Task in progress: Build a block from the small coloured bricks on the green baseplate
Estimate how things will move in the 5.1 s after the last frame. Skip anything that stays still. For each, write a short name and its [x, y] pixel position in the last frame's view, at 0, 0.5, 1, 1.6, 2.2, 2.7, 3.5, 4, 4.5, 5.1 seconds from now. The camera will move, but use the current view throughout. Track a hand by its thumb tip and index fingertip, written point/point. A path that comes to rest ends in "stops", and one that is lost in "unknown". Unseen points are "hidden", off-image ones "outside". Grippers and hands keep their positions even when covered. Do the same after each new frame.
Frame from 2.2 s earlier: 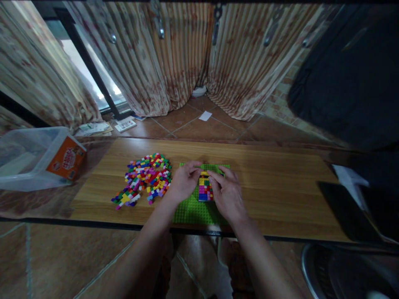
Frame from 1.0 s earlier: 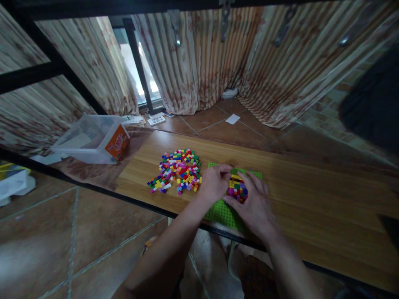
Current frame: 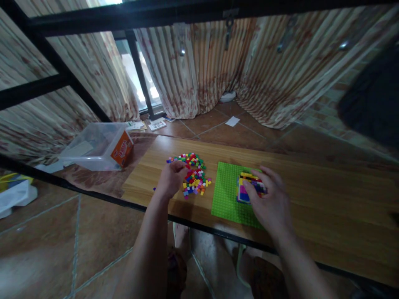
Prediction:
small red brick: hidden [239, 181] [251, 179] [265, 177] [244, 175] [244, 176] hidden hidden hidden hidden
left hand: [189, 170]/[191, 173] [238, 185]/[239, 182] [243, 185]/[244, 185] [236, 183]/[238, 182] [235, 183]/[238, 180] [236, 187]/[240, 175] [237, 188]/[241, 174] [234, 182]/[236, 172] [236, 183]/[238, 170] [245, 186]/[243, 171]
right hand: [247, 181]/[248, 172] [242, 183]/[234, 176] [250, 183]/[240, 179] [268, 179]/[263, 174] [247, 175]/[244, 172] [246, 175]/[243, 172] [244, 172]/[242, 171] [244, 171]/[242, 171] [254, 171]/[246, 168] [247, 183]/[240, 180]

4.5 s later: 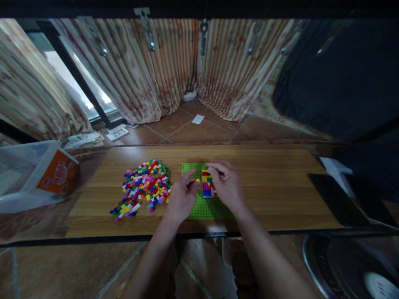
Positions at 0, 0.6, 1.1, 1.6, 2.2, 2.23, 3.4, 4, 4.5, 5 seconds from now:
small yellow brick: [198, 180] [201, 181] [208, 180] [215, 178] hidden hidden hidden hidden hidden hidden
left hand: [198, 184]/[198, 170] [204, 185]/[202, 171] [204, 185]/[203, 173] [201, 185]/[201, 175] [199, 184]/[200, 178] [198, 184]/[200, 178] [196, 180]/[197, 175] [162, 182]/[168, 179] [156, 185]/[163, 179] [172, 190]/[178, 188]
right hand: [209, 169]/[203, 167] [204, 182]/[198, 181] [211, 180]/[209, 179] [216, 176]/[214, 175] [210, 173]/[208, 174] [210, 173]/[207, 174] [208, 169]/[209, 170] [213, 165]/[211, 171] [218, 165]/[215, 170] [218, 166]/[216, 170]

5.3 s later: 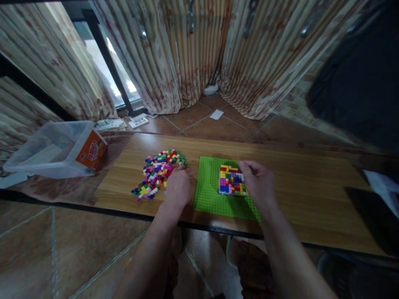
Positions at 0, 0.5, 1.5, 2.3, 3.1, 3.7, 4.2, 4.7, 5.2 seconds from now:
left hand: [188, 178]/[194, 178] [190, 174]/[194, 177] [222, 174]/[219, 173] [223, 181]/[224, 174] [225, 184]/[227, 170] [224, 185]/[228, 171] [209, 177]/[211, 169] [149, 170]/[154, 162] [155, 172]/[155, 164]
right hand: [241, 162]/[236, 166] [240, 163]/[235, 166] [235, 168]/[230, 168] [230, 168]/[229, 171] [230, 164]/[227, 168] [232, 163]/[227, 168] [242, 161]/[234, 165] [236, 165]/[231, 169] [233, 167]/[230, 170]

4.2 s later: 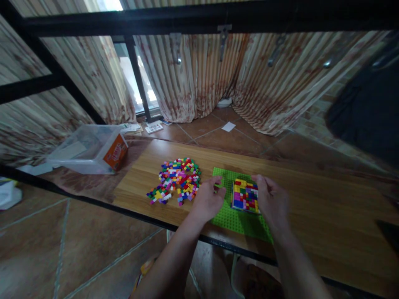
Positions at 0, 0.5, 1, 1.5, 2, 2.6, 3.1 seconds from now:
white, pink and blue brick cluster: hidden hidden hidden hidden hidden [219, 177] [240, 186]
left hand: [223, 189]/[225, 181] [165, 175]/[169, 167] [169, 177]/[170, 169] [180, 177]/[182, 169] [181, 176]/[181, 173] [224, 184]/[220, 178] [249, 191]/[242, 192]
right hand: [259, 176]/[249, 179] [252, 180]/[247, 183] [249, 181]/[245, 184] [249, 181]/[244, 185] [248, 181]/[243, 184] [243, 182]/[236, 181] [246, 186]/[242, 190]

